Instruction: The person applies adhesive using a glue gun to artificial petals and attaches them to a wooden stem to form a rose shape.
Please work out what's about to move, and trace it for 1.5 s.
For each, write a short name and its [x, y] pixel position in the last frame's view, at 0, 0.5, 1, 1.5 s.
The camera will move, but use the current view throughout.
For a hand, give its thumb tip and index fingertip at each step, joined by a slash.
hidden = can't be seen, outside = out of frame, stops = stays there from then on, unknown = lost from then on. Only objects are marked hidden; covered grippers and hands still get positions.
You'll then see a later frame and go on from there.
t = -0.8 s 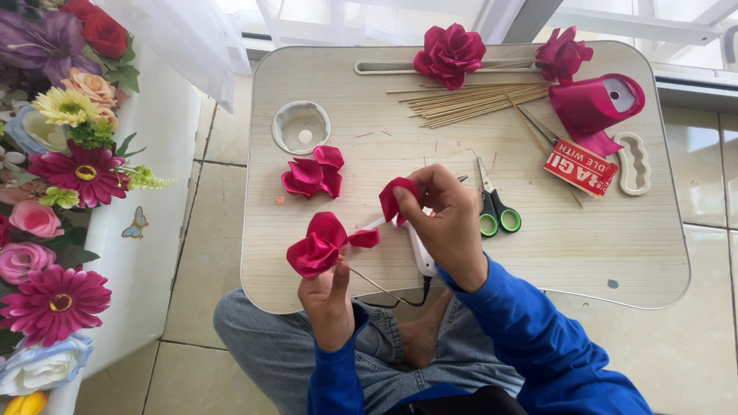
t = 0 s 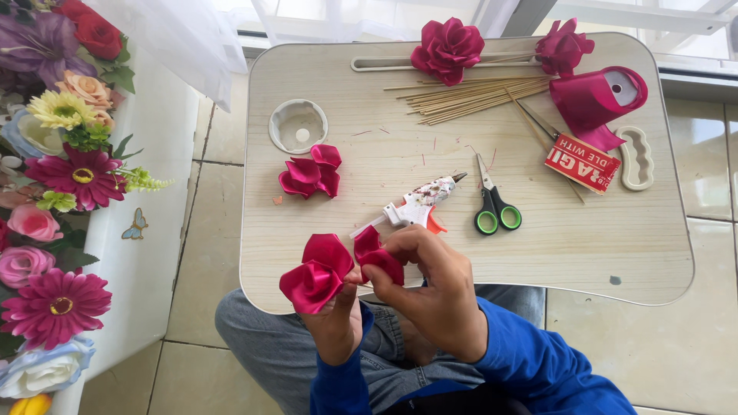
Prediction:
pink satin rose on wooden stem: [316, 274] [351, 294] [372, 301] [378, 297]
pink satin petal: [382, 265] [396, 262] [411, 277] [416, 282]
left hand: [354, 281]/[340, 273] [371, 283]/[360, 290] [388, 292]/[377, 302] [399, 296]/[383, 299]
right hand: [368, 267]/[387, 256] [381, 264]/[400, 251] [396, 280]/[403, 267] [413, 290]/[404, 271]

